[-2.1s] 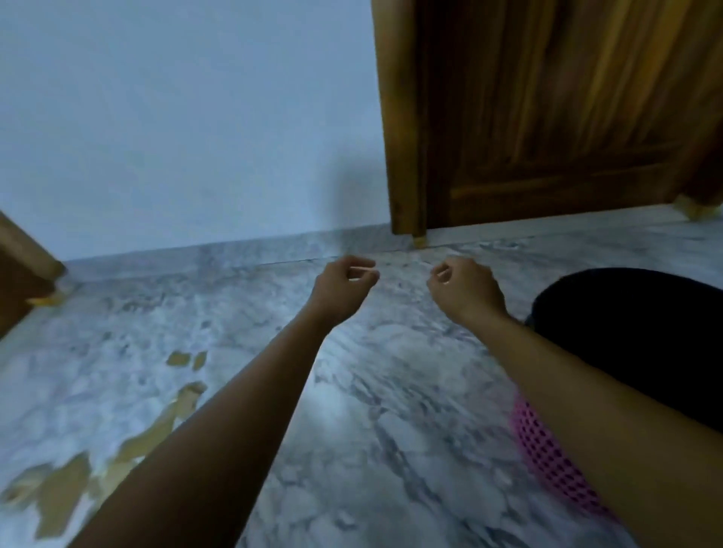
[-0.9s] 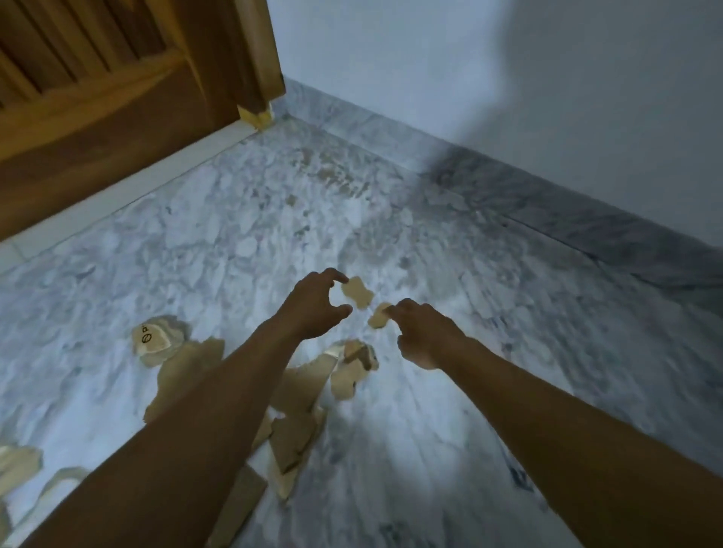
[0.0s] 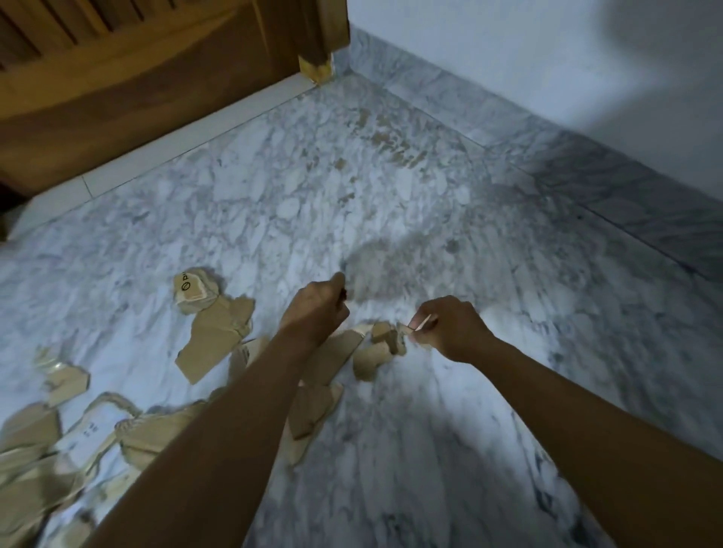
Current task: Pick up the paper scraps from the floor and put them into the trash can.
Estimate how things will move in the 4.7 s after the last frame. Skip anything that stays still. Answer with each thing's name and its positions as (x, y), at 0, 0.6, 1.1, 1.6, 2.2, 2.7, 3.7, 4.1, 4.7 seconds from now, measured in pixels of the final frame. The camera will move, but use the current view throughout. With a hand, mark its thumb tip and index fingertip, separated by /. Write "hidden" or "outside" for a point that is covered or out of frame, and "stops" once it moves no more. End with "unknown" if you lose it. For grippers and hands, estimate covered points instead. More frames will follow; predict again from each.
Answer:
handful of brown cardboard scraps: (340, 294) (309, 355) (305, 353) (305, 359) (301, 363) (310, 354) (254, 390) (260, 379) (195, 353)
handful of small brown cardboard scraps: (423, 324) (363, 363) (372, 342) (374, 347) (375, 364) (382, 368) (303, 416) (311, 417) (298, 407)
left hand: (339, 301)/(339, 292) (320, 363)/(305, 344) (318, 366)/(297, 333) (317, 367)/(288, 352) (322, 368)/(283, 360) (320, 369)/(298, 343) (250, 422)/(235, 406) (262, 407)/(239, 348) (193, 370)/(186, 357)
right hand: (409, 338)/(414, 330) (371, 357)/(372, 359) (368, 360)/(376, 339) (371, 359)/(385, 339) (371, 378)/(374, 352) (375, 389)/(385, 360) (315, 408)/(310, 391) (317, 417)/(307, 378) (287, 433)/(289, 390)

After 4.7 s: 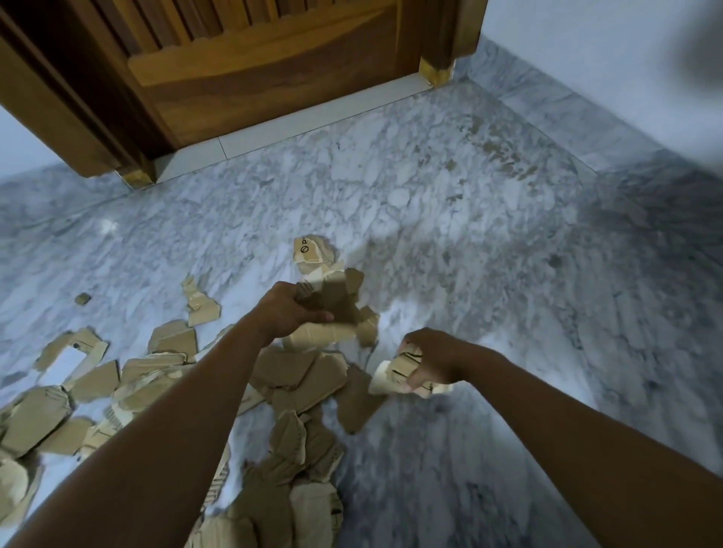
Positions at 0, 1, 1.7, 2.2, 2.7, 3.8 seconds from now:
handful of brown cardboard scraps: (329, 305) (370, 332) (367, 333) (319, 311) (307, 342) (326, 293)
handful of small brown cardboard scraps: (403, 372) (360, 397) (362, 406) (351, 401) (352, 404) (354, 286)
left hand: (333, 318)/(323, 307) (350, 326)/(363, 316) (354, 341)/(360, 323) (323, 334)/(316, 313) (309, 358)/(303, 338) (343, 302)/(324, 277)
right hand: (404, 389)/(401, 354) (376, 399)/(377, 367) (370, 409)/(374, 381) (344, 429)/(354, 368) (363, 412)/(367, 373) (352, 296)/(355, 275)

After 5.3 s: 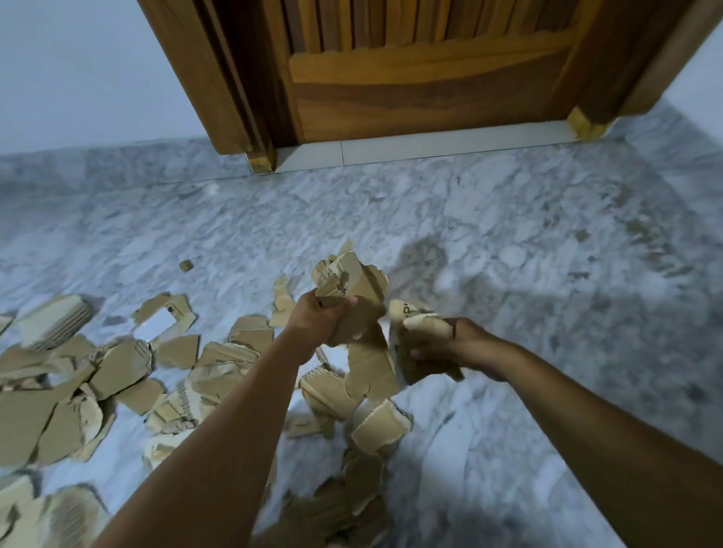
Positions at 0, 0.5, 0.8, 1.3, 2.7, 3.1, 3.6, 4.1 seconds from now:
handful of brown cardboard scraps: (351, 294) (336, 321) (340, 402) (330, 380) (440, 324) outside hidden hidden
handful of small brown cardboard scraps: (420, 339) (428, 397) (414, 430) (385, 422) (501, 356) outside hidden hidden
left hand: (357, 300)/(348, 303) (340, 331)/(330, 325) (329, 420)/(335, 390) (328, 391)/(328, 362) (460, 326)/(457, 295) outside unknown
right hand: (413, 355)/(413, 333) (420, 401)/(428, 364) (407, 439)/(408, 409) (387, 433)/(399, 409) (480, 341)/(496, 320) outside unknown

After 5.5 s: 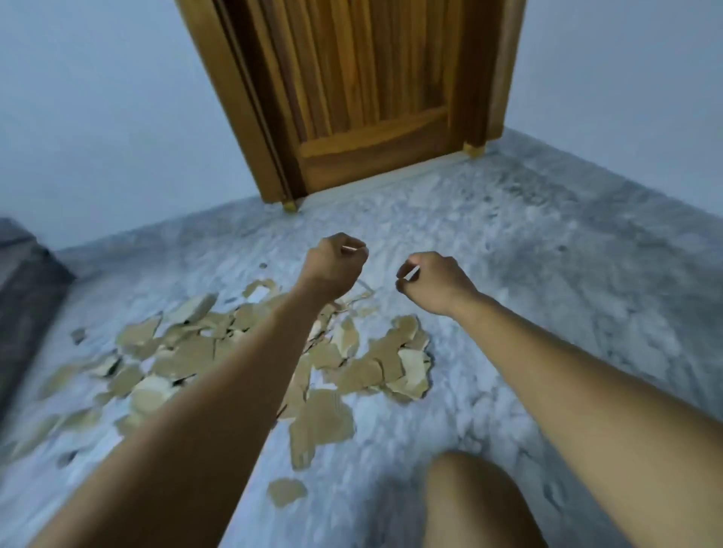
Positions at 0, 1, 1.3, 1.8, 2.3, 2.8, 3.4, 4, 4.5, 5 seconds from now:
bunch of torn cardboard pieces: hidden (223, 430) (223, 430) (223, 430) (233, 444) (239, 412) (296, 418) (274, 396) (227, 432) (236, 433)
stack of flat torn cardboard pieces: (322, 420) (322, 420) (322, 420) (322, 420) (323, 450) (326, 430) (329, 437) (346, 428) (304, 465) (306, 463)
left hand: (365, 247)/(365, 247) (68, 456)/(82, 441) (197, 454)/(199, 442) (222, 465)/(209, 451) (219, 470)/(198, 449) (218, 408)/(215, 431) (278, 421)/(281, 401) (265, 387)/(264, 383) (214, 424)/(208, 415) (215, 429)/(230, 400)
right hand: (393, 282)/(398, 281) (139, 479)/(150, 457) (241, 486)/(248, 458) (275, 510)/(272, 484) (269, 513)/(271, 514) (306, 440)/(320, 430) (307, 438)/(323, 430) (301, 418)/(314, 406) (283, 453)/(286, 432) (282, 451)/(284, 441)

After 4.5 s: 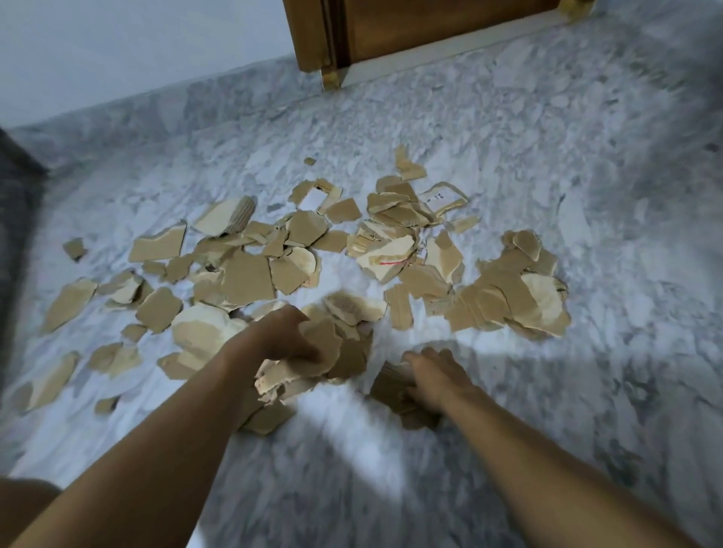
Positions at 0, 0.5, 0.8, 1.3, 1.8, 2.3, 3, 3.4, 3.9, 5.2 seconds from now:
bunch of torn cardboard pieces: (313, 356) (317, 355) (322, 350) (321, 350) (327, 330) (387, 305) (384, 286) (411, 302) (394, 292) (441, 284)
stack of flat torn cardboard pieces: (401, 391) (403, 388) (418, 342) (356, 311) (431, 276) (469, 306) (466, 314) (474, 330) (504, 322) (556, 306)
left hand: (320, 353)/(307, 341) (313, 356)/(323, 321) (309, 352)/(321, 304) (305, 328)/(308, 315) (322, 324)/(313, 310) (412, 299)/(398, 287) (401, 281)/(391, 275) (427, 310)/(429, 283) (403, 286)/(404, 278) (458, 284)/(447, 278)
right hand: (408, 387)/(402, 362) (407, 385)/(405, 373) (414, 345)/(416, 314) (343, 310)/(351, 282) (432, 277)/(440, 246) (476, 307)/(483, 287) (486, 324)/(487, 303) (480, 332)/(467, 302) (511, 340)/(513, 317) (580, 317)/(594, 308)

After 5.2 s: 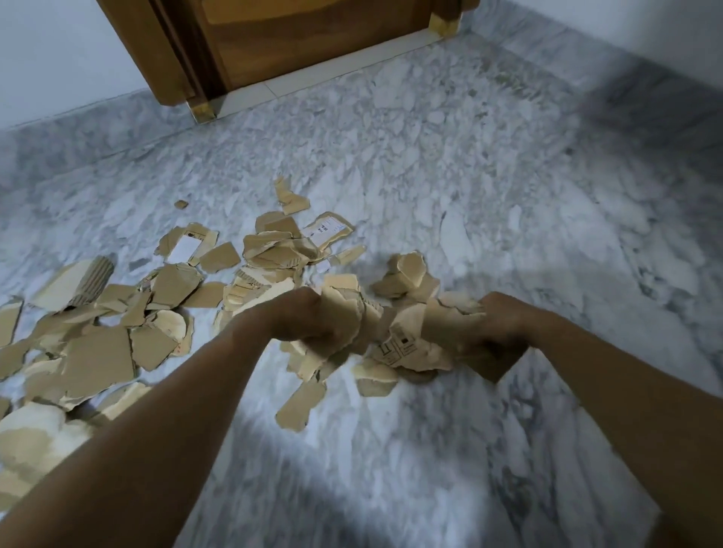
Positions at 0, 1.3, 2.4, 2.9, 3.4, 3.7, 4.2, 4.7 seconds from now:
bunch of torn cardboard pieces: (336, 323) (331, 340) (298, 419) (289, 340) (423, 280) (654, 329) hidden hidden
stack of flat torn cardboard pieces: (443, 333) (400, 307) (378, 383) (370, 322) (497, 303) outside hidden hidden
left hand: (334, 333)/(323, 327) (339, 353)/(321, 317) (303, 424)/(301, 391) (301, 331)/(297, 321) (462, 258)/(462, 267) outside unknown
right hand: (458, 349)/(474, 333) (398, 319)/(399, 295) (370, 392)/(385, 352) (373, 330)/(370, 307) (489, 290)/(501, 270) outside unknown

